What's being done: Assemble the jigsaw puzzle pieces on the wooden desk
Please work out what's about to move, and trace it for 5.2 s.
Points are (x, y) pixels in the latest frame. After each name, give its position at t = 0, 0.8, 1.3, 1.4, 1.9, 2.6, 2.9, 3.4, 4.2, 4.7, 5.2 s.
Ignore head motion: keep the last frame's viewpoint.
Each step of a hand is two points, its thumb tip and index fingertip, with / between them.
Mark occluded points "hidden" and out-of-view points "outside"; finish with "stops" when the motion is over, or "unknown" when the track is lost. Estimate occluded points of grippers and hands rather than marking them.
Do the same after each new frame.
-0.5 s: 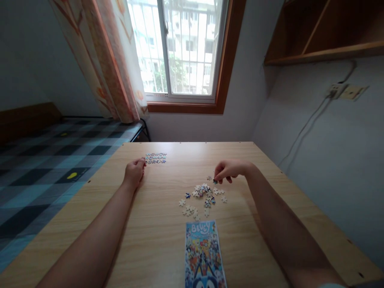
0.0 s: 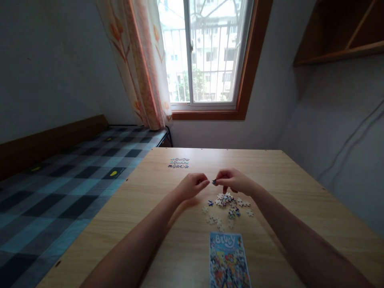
small dark multicolored puzzle piece: (214, 182) (195, 172) (197, 174) (196, 174) (197, 174) (197, 178) hidden hidden (197, 179) (187, 172) (187, 171)
left hand: (208, 182)/(205, 186) (195, 173)/(192, 173) (196, 174)/(197, 174) (195, 174)/(198, 174) (195, 174)/(198, 174) (195, 177)/(198, 179) (195, 180)/(197, 184) (199, 184)/(201, 185) (195, 180)/(197, 181) (189, 179)/(187, 173) (193, 182)/(187, 173)
right hand: (215, 183)/(218, 183) (241, 154)/(239, 148) (279, 188)/(275, 182) (274, 189)/(271, 182) (263, 184)/(265, 177) (262, 179)/(264, 173) (262, 181)/(263, 175) (261, 185)/(260, 178) stops

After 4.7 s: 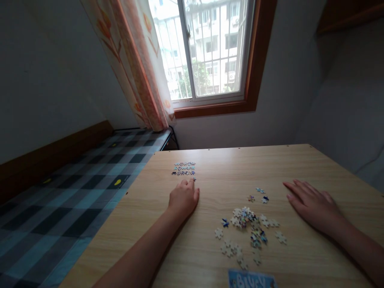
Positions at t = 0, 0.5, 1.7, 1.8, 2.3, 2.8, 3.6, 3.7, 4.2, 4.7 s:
left hand: (197, 189)/(194, 180) (202, 192)/(194, 180) (201, 188)/(193, 179) (201, 188)/(193, 178) (202, 186)/(194, 177) (202, 186)/(194, 178) (207, 188)/(200, 192) (209, 191)/(201, 199) stops
right hand: (290, 194)/(284, 185) (290, 194)/(285, 185) (290, 193)/(285, 184) (290, 192)/(285, 184) (289, 191)/(284, 181) (276, 207)/(268, 203) (269, 240)/(267, 236) (268, 239)/(266, 235) (260, 244)/(259, 242) (260, 241)/(260, 244)

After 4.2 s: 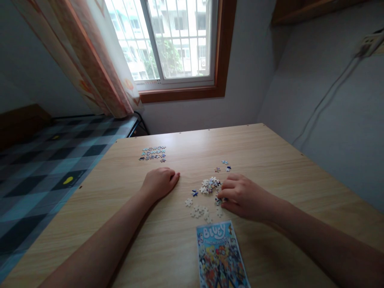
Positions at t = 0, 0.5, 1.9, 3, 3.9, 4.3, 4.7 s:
small light multicolored puzzle piece: hidden hidden hidden (226, 179) (206, 185) (147, 159) (151, 161)
left hand: (179, 174)/(171, 183) (179, 175)/(171, 184) (179, 174)/(172, 183) (182, 175)/(174, 184) (201, 191)/(204, 189) (146, 161)/(146, 162) (152, 167)/(152, 169)
right hand: (222, 205)/(222, 204) (222, 203)/(222, 205) (223, 201)/(221, 204) (227, 183)/(226, 185) (231, 179)/(222, 167) (247, 160)/(241, 157) (244, 161)/(239, 160)

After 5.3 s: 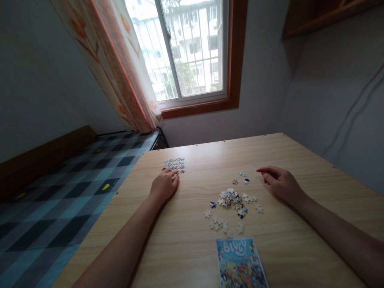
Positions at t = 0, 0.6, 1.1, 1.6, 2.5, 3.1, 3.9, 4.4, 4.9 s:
small bunch of blue and white puzzle pieces: (241, 214) (241, 214) (241, 214) (241, 214) (241, 214) (241, 214) (241, 213) (241, 213) (264, 223)
left hand: (177, 176)/(178, 174) (177, 175)/(179, 176) (177, 174)/(178, 176) (177, 175)/(179, 171) (181, 177)/(181, 172) (182, 175)/(182, 169) (190, 184)/(182, 192) stops
right hand: (262, 174)/(257, 173) (262, 174)/(257, 173) (262, 174)/(256, 173) (262, 174)/(256, 173) (262, 174)/(256, 173) (259, 180)/(251, 178) (245, 227)/(250, 232) (245, 211)/(245, 215) (266, 216)/(260, 223)

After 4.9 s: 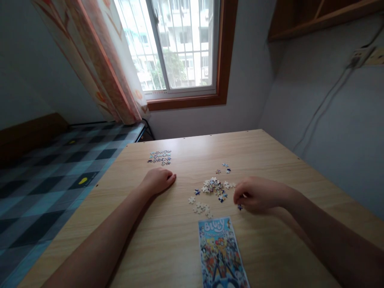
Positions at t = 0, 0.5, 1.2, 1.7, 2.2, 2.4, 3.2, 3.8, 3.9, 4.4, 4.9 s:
left hand: (176, 175)/(168, 184) (176, 175)/(168, 184) (176, 175)/(168, 184) (176, 175)/(168, 184) (181, 182)/(172, 191) (190, 195)/(179, 201) (199, 204)/(184, 208) (200, 204)/(183, 208) (200, 205)/(183, 208) (200, 204)/(183, 208) (195, 203)/(182, 207)
right hand: (241, 200)/(237, 206) (236, 187)/(233, 191) (243, 206)/(240, 210) (232, 204)/(222, 208) (237, 182)/(229, 184) (240, 172)/(231, 170) (220, 215)/(208, 214) (221, 213)/(214, 212) (220, 216)/(212, 211) (219, 217)/(212, 212) (223, 203)/(220, 206)

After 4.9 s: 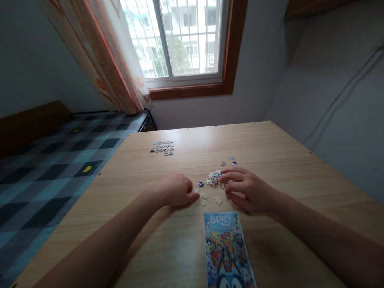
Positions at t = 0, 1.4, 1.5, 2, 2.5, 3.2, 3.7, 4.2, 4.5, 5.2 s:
right hand: (228, 196)/(225, 199) (233, 189)/(223, 192) (231, 189)/(220, 190) (219, 187)/(217, 185) (223, 179)/(221, 180) (226, 183)/(222, 181) (228, 180)/(226, 174) (234, 167)/(232, 169) (241, 164)/(240, 166) (232, 179)/(229, 177)

